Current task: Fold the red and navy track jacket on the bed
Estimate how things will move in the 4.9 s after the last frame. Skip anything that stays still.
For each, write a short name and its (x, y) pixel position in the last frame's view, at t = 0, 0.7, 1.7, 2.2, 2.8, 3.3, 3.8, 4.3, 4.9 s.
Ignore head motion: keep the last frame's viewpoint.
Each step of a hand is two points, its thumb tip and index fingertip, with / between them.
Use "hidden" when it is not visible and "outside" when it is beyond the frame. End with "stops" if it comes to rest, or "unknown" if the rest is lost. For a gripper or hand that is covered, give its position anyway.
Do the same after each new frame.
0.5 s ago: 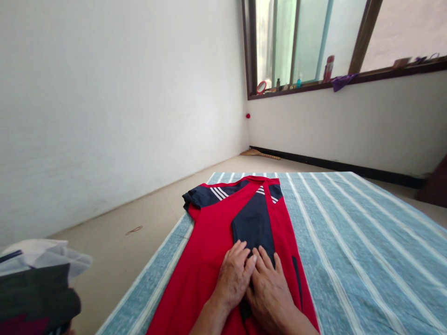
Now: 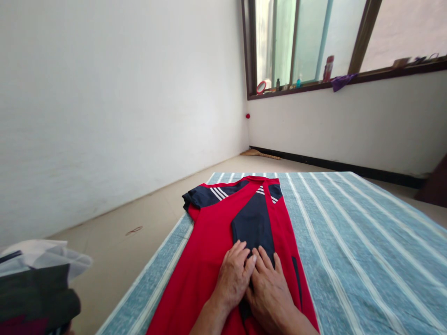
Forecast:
red and navy track jacket: (239, 244) (239, 244) (239, 244) (239, 244) (239, 244) (239, 244) (239, 244) (239, 244) (232, 258)
left hand: (251, 256)/(252, 253) (251, 257)/(253, 253) (249, 257)/(250, 251) (237, 268)/(234, 252) (227, 285)/(230, 267) (231, 287)/(234, 266) (233, 291)/(235, 268) (207, 292)/(211, 272) unknown
right hand: (246, 281)/(244, 258) (246, 281)/(243, 258) (243, 281)/(242, 258) (240, 284)/(241, 263) (240, 285)/(243, 263) (244, 287)/(246, 264) (243, 290)/(238, 274) (231, 263)/(227, 267) (228, 265)/(225, 267)

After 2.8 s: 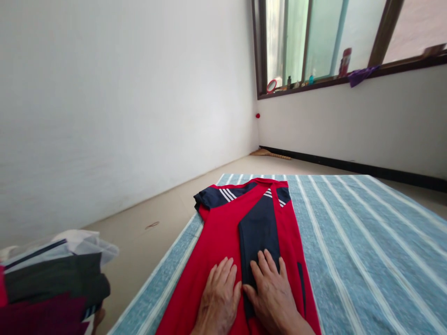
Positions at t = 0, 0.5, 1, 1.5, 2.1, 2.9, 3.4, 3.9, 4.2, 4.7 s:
red and navy track jacket: (246, 247) (246, 247) (246, 247) (246, 247) (238, 260) (224, 285) (232, 280) (238, 276) (235, 278) (233, 276)
left hand: (234, 283)/(237, 266) (238, 285)/(240, 266) (239, 289)/(242, 268) (215, 287)/(219, 270) unknown
right hand: (246, 284)/(250, 263) (250, 286)/(252, 265) (249, 289)/(245, 274) (238, 263)/(234, 265) (235, 264)/(232, 265) (236, 263)/(233, 263) (236, 260)/(235, 262) (239, 258)/(236, 247) (242, 251)/(236, 245) (242, 253)/(235, 245)

